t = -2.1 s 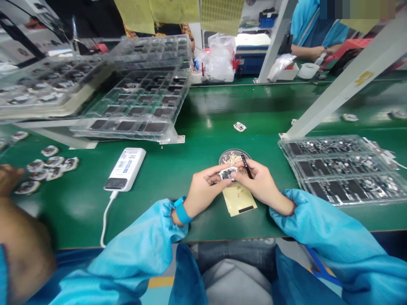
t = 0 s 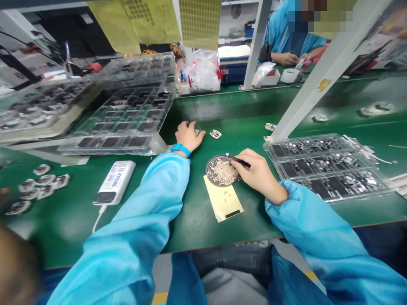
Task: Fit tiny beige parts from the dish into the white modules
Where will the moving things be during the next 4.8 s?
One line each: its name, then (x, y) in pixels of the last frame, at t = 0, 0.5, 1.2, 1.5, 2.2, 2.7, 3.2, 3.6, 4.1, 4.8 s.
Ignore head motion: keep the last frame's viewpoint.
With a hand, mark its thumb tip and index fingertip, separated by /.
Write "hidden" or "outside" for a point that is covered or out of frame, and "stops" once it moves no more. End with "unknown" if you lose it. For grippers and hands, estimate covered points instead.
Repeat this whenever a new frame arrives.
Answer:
black tweezers: (240, 161) (241, 188) (242, 187) (246, 181) (244, 180) (246, 184) (244, 183) (241, 183) (299, 181) (371, 178)
white module: (197, 132) (170, 138) stops
white module: (216, 134) (214, 156) (215, 195) (217, 194) (216, 195) (216, 194) (217, 194) (218, 197) (217, 198) (217, 208)
left hand: (204, 134)/(199, 126) (222, 161)/(215, 149) (226, 203)/(224, 190) (222, 194)/(224, 188) (222, 193)/(223, 188) (221, 193)/(224, 187) (220, 192)/(226, 184) (220, 193)/(228, 186) (224, 201)/(220, 190) (224, 200)/(224, 195)
right hand: (234, 162)/(230, 161) (231, 192)/(235, 191) (239, 187)/(242, 186) (238, 184)/(240, 182) (233, 182)/(237, 180) (233, 189)/(235, 185) (233, 188)/(235, 185) (235, 184)/(240, 185) unknown

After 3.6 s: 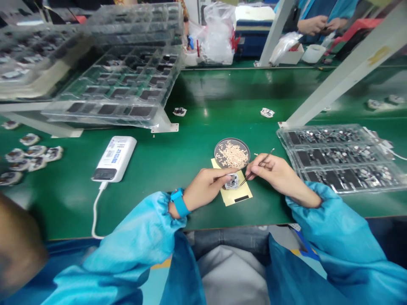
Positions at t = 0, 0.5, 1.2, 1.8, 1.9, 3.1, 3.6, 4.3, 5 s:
black tweezers: (256, 168) (317, 170) (390, 173) (287, 145) (256, 155) (243, 161) (244, 159) (243, 157) (239, 158)
white module: (231, 180) (229, 182) (229, 191) (223, 176) (221, 172) (223, 167) (224, 166) stops
small dark circuit board: hidden hidden hidden (268, 144) (243, 155) (224, 170) (225, 168) (225, 166) hidden
left hand: (232, 177)/(240, 170) (236, 185)/(231, 174) (237, 184)/(235, 180) (230, 170)/(229, 165) (227, 166)/(227, 164) (221, 160)/(227, 157) (229, 174)/(229, 157) (225, 166)/(230, 156) (227, 168)/(231, 161)

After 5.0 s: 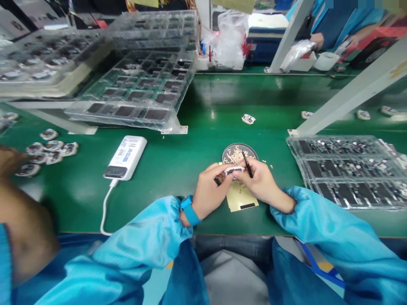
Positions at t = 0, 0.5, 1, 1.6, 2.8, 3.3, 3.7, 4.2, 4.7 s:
black tweezers: (247, 164) (252, 170) (255, 161) (251, 169) (274, 159) (260, 190) (265, 189) (260, 189) (270, 185)
white module: (234, 170) (234, 171) (237, 173) (241, 175) hidden (209, 120) stops
white module: (249, 119) (249, 119) (249, 119) (249, 119) (232, 117) (239, 182) (234, 188) (231, 183) (233, 187)
left hand: (234, 174)/(239, 167) (232, 174)/(238, 165) (232, 174)/(236, 166) (234, 174)/(238, 169) (238, 122)/(227, 113) (241, 186)/(239, 168) (236, 193)/(239, 179) (241, 183)/(236, 175) (237, 184)/(239, 179)
right hand: (233, 171)/(238, 173) (241, 173)/(240, 170) (246, 166)/(246, 165) (240, 173)/(239, 169) (276, 154)/(267, 159) (255, 196)/(254, 192) (262, 191)/(262, 190) (254, 193)/(253, 193) (267, 187)/(267, 185)

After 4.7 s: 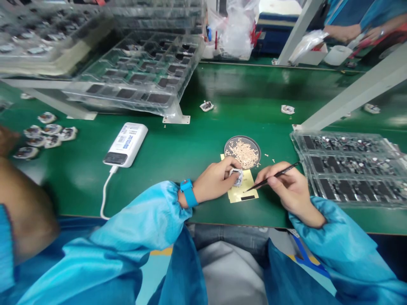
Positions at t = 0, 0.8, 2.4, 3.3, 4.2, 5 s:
black tweezers: (272, 177) (272, 167) (293, 178) hidden (244, 155) (241, 154)
white module: (236, 176) (237, 176) (236, 171) (241, 179) (225, 157) (229, 157)
left hand: (238, 175)/(240, 171) (240, 176)/(241, 170) (238, 176)/(236, 164) (242, 175)/(235, 172) (221, 146)/(228, 150) (227, 155)/(232, 150)
right hand: (270, 178)/(269, 176) (265, 168)/(267, 167) (300, 174)/(292, 176) unknown

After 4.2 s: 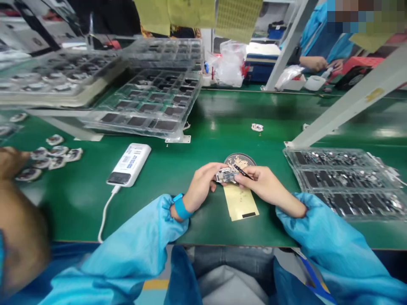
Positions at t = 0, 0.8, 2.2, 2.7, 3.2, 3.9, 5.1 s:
black tweezers: (242, 172) (239, 171) (245, 171) (251, 171) (245, 177) (257, 163) (258, 195)
white module: (225, 175) (228, 175) (234, 176) (240, 176) (233, 176) (226, 142) (194, 127)
white module: (257, 127) (257, 127) (257, 127) (257, 127) (257, 127) (257, 127) (238, 193)
left hand: (221, 165)/(227, 167) (226, 173)/(231, 168) (235, 181)/(238, 169) (236, 179)/(240, 172) (230, 179)/(236, 175) (221, 144)/(224, 136) (240, 201)/(242, 184)
right hand: (234, 177)/(239, 185) (231, 177)/(237, 185) (230, 177)/(233, 176) (233, 174)/(237, 176) (239, 180)/(236, 177) (249, 164)/(248, 164) (249, 204)/(250, 202)

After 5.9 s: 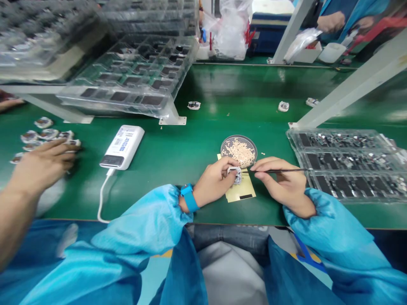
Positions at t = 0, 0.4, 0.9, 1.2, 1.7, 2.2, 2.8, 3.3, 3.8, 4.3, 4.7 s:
black tweezers: (277, 171) (274, 173) (271, 172) (270, 171) outside (359, 152) (298, 150) (248, 158) (249, 157) (249, 156) (254, 154)
white module: (234, 174) (234, 174) (234, 174) (235, 173) (241, 176) (239, 181) (232, 171) (234, 157) (237, 156) stops
small dark circuit board: hidden hidden hidden hidden hidden hidden (287, 154) (233, 163) (234, 162) stops
left hand: (237, 172)/(239, 168) (237, 172)/(239, 168) (235, 178)/(240, 168) (236, 177)/(239, 166) (241, 178)/(238, 167) (242, 169)/(236, 172) (232, 166)/(237, 163) (232, 172)/(236, 151) stops
right hand: (257, 175)/(259, 172) (254, 176)/(254, 173) (252, 177)/(254, 173) (257, 178)/(259, 177) (377, 139)/(363, 145) (343, 163)/(353, 162) (281, 156)/(287, 154) (237, 166)/(243, 178) (239, 163)/(244, 176) (238, 162)/(246, 176) (238, 165)/(244, 156)

